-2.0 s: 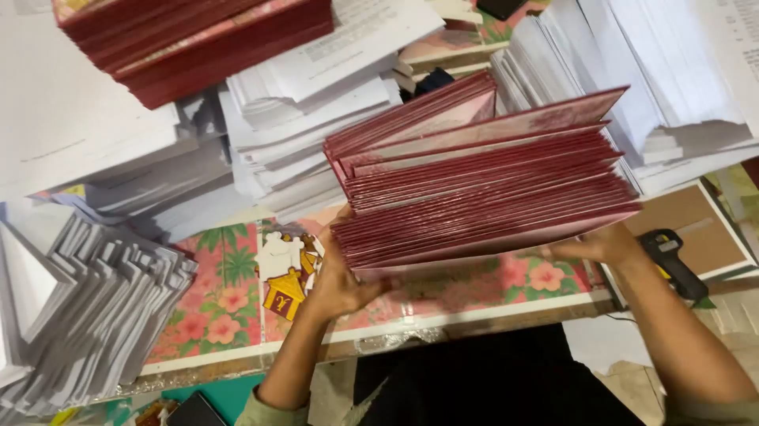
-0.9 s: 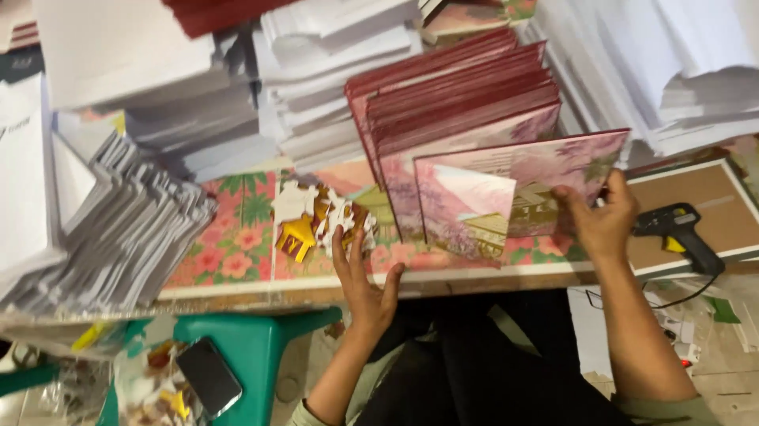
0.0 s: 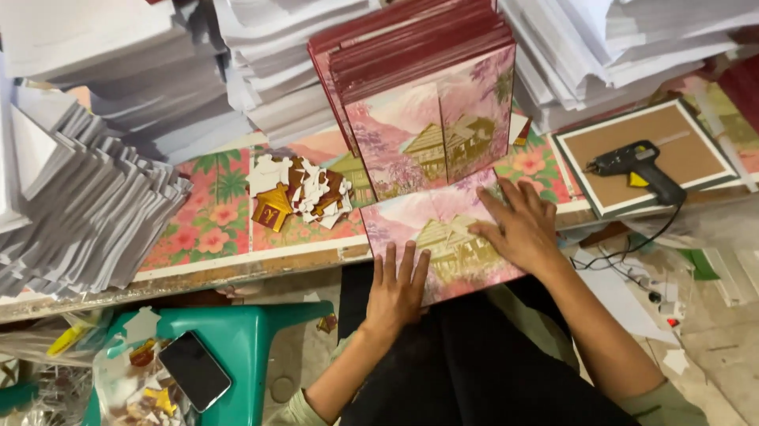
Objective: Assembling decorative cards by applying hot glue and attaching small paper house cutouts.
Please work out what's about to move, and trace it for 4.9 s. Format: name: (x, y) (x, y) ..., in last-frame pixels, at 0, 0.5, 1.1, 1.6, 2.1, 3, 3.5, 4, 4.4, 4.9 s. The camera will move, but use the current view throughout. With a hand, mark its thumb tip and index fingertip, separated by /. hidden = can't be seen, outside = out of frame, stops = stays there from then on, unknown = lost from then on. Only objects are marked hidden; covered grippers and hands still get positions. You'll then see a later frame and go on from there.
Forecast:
black hot glue gun: (634, 163) (634, 163) (634, 163) (632, 158) (610, 164) (460, 201) (464, 179) (593, 161) (614, 150) (614, 150)
pink gatefold card: (445, 240) (440, 233) (444, 221) stops
pink gatefold card: (436, 128) (450, 135) (427, 120) stops
gold and maroon house cutout: (272, 208) (272, 208) (272, 208) (272, 208) (272, 208) (272, 208) (272, 208) (275, 208) (367, 226) (447, 236)
left hand: (425, 281)/(430, 251) (396, 298)/(413, 245) (406, 305)/(428, 251) (431, 319)/(428, 240) (435, 292)/(425, 235) (440, 297)/(437, 253) (440, 301)/(436, 251) (279, 222)/(256, 211) (346, 239)/(340, 240) (409, 226)/(410, 220)
right hand: (475, 227)/(478, 192) (478, 176)/(494, 172) (426, 146)/(458, 109) (604, 155)/(647, 143) (585, 192)/(605, 157) (478, 210)/(478, 188) (476, 180)/(482, 170) (614, 195)/(599, 190) (477, 212)/(473, 194) (461, 225)/(462, 215)

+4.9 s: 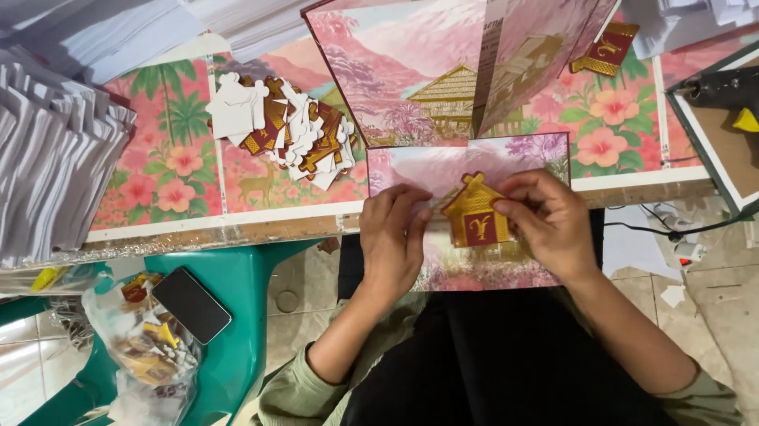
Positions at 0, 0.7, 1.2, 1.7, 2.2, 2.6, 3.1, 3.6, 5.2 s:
black hot glue gun: (735, 92) (735, 92) (735, 92) (735, 92) (740, 97) (756, 97) (543, 175) (494, 203) (738, 119)
pink gatefold card: (468, 69) (468, 69) (492, 29) (503, 171) (470, 225) (469, 215) stops
left hand: (429, 208)/(429, 196) (455, 231)/(453, 202) (458, 227)/(455, 201) (342, 202)/(345, 163) (429, 246)/(408, 203) (470, 307)/(458, 247) (453, 282)/(461, 258) (448, 280)/(452, 264) (214, 120)/(213, 156)
right hand: (498, 203)/(501, 188) (479, 205)/(478, 204) (545, 24)/outside (618, 175)/(638, 161) (722, 134)/outside (727, 134)/outside (528, 206)/(567, 172) (511, 209)/(522, 185) (739, 140)/(736, 142)

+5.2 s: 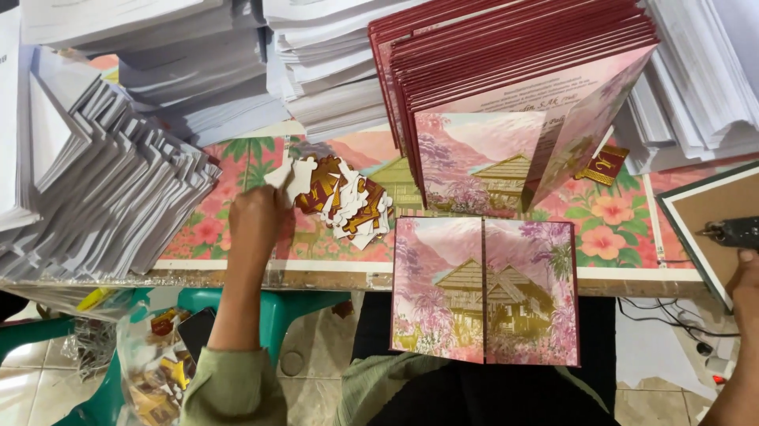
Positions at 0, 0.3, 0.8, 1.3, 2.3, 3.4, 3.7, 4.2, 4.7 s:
black hot glue gun: (739, 233) outside (758, 233) (758, 233) (758, 233) (758, 233) (758, 233) (758, 233) outside
pink gatefold card: (528, 142) (528, 142) (528, 142) (528, 142) (528, 142) (528, 142) (520, 151) (520, 270) (507, 272)
gold and maroon house cutout: (282, 178) (282, 191) (443, 237) (514, 272) (487, 281) (485, 288) (486, 287) hidden hidden
left hand: (283, 183)/(275, 210) (284, 216)/(275, 223) (416, 264)/(417, 260) (452, 263)/(454, 249) (473, 291)/(475, 263) (472, 297)/(471, 280) (467, 291)/(473, 279) (491, 378)/(499, 320) (476, 345)/(485, 325)
right hand: (741, 252)/(740, 254) (745, 252)/outside (594, 286)/(600, 251) (531, 276)/(537, 252) (500, 285)/(495, 263) (543, 230)/(549, 238) (556, 131)/(611, 103) (606, 283)/(616, 274) (753, 245)/outside

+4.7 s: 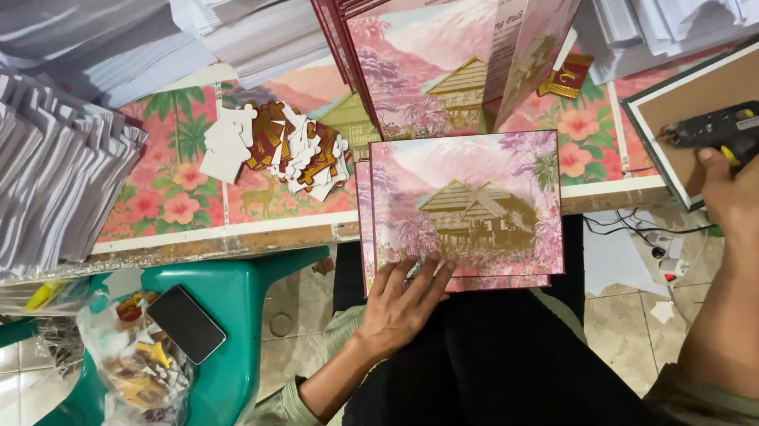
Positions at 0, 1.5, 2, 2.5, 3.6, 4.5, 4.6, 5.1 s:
black hot glue gun: (723, 131) (647, 143) (675, 145) (710, 147) stops
gold and maroon house cutout: (222, 159) (226, 155) (181, 138) (477, 205) (462, 212) (461, 214) (460, 214) (456, 228)
left hand: (443, 285)/(450, 264) (265, 173)/(226, 150) (176, 159)/(181, 162) (452, 214)/(447, 190) (447, 201)/(441, 195) (454, 224)/(435, 176) (453, 226)/(436, 178) (456, 261)/(450, 215)
right hand: (705, 150)/(735, 144) (644, 162)/(642, 207) (615, 178)/(621, 165) (501, 211)/(500, 189) (477, 206)/(472, 187) (474, 217)/(473, 204) (475, 216)/(473, 204) (505, 204)/(509, 185)

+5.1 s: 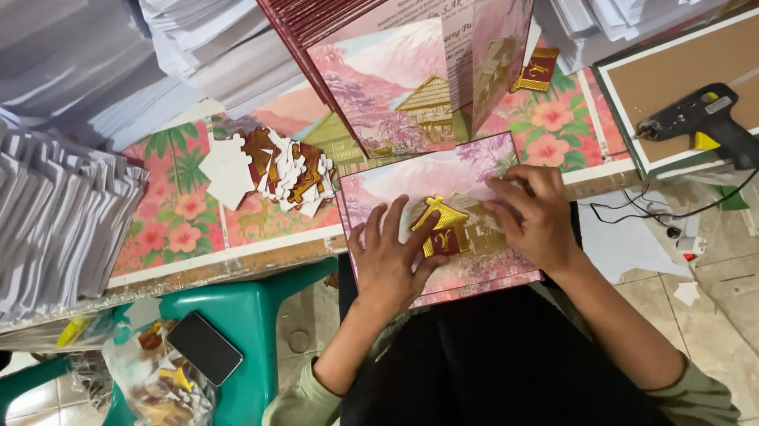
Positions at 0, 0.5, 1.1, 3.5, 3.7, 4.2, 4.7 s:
black hot glue gun: (700, 117) (700, 117) (700, 117) hidden (675, 110) stops
pink gatefold card: (427, 80) (435, 66) (454, 197) (445, 196) stops
gold and maroon house cutout: (228, 176) (228, 176) (228, 176) (201, 170) (394, 185) (440, 199) (443, 204)
left hand: (446, 260)/(435, 217) (434, 289)/(418, 241) (430, 295)/(401, 239) (211, 196)/(212, 198) (383, 209)/(367, 184) (426, 200)/(421, 194) (430, 207)/(424, 205)
right hand: (488, 200)/(489, 181) (466, 49)/outside (536, 178)/(545, 163) unknown

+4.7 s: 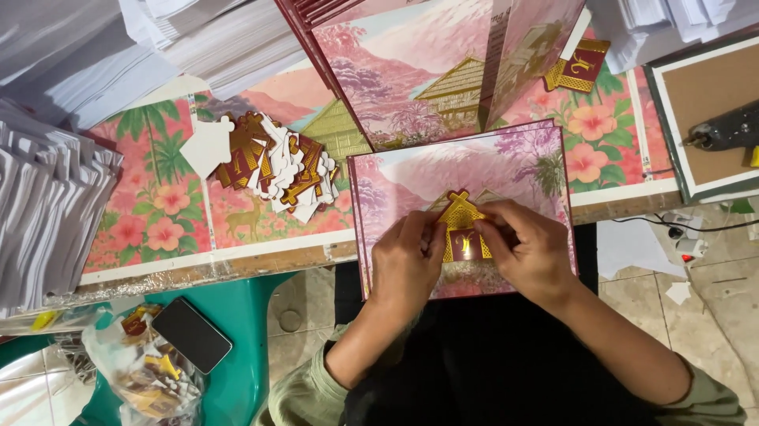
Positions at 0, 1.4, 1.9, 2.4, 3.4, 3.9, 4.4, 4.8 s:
black hot glue gun: (732, 130) (732, 130) (720, 142) (486, 206) (657, 114) (689, 128) (733, 145) (733, 145)
pink gatefold card: (451, 73) (477, 229) (469, 226) stops
gold and maroon house cutout: (208, 146) (208, 146) (208, 146) (208, 146) (208, 146) (220, 141) (246, 159) (470, 226)
left hand: (445, 225)/(439, 223) (481, 330)/(471, 282) (465, 308)/(460, 281) (463, 306)/(459, 280) (244, 169)/(211, 152) (206, 155)/(206, 146) (227, 198)/(236, 191) (460, 240)/(443, 222)
right hand: (476, 218)/(471, 210) (588, 207)/(593, 204) (703, 172)/(731, 157) (505, 200)/(514, 180) (681, 146)/(707, 188) unknown

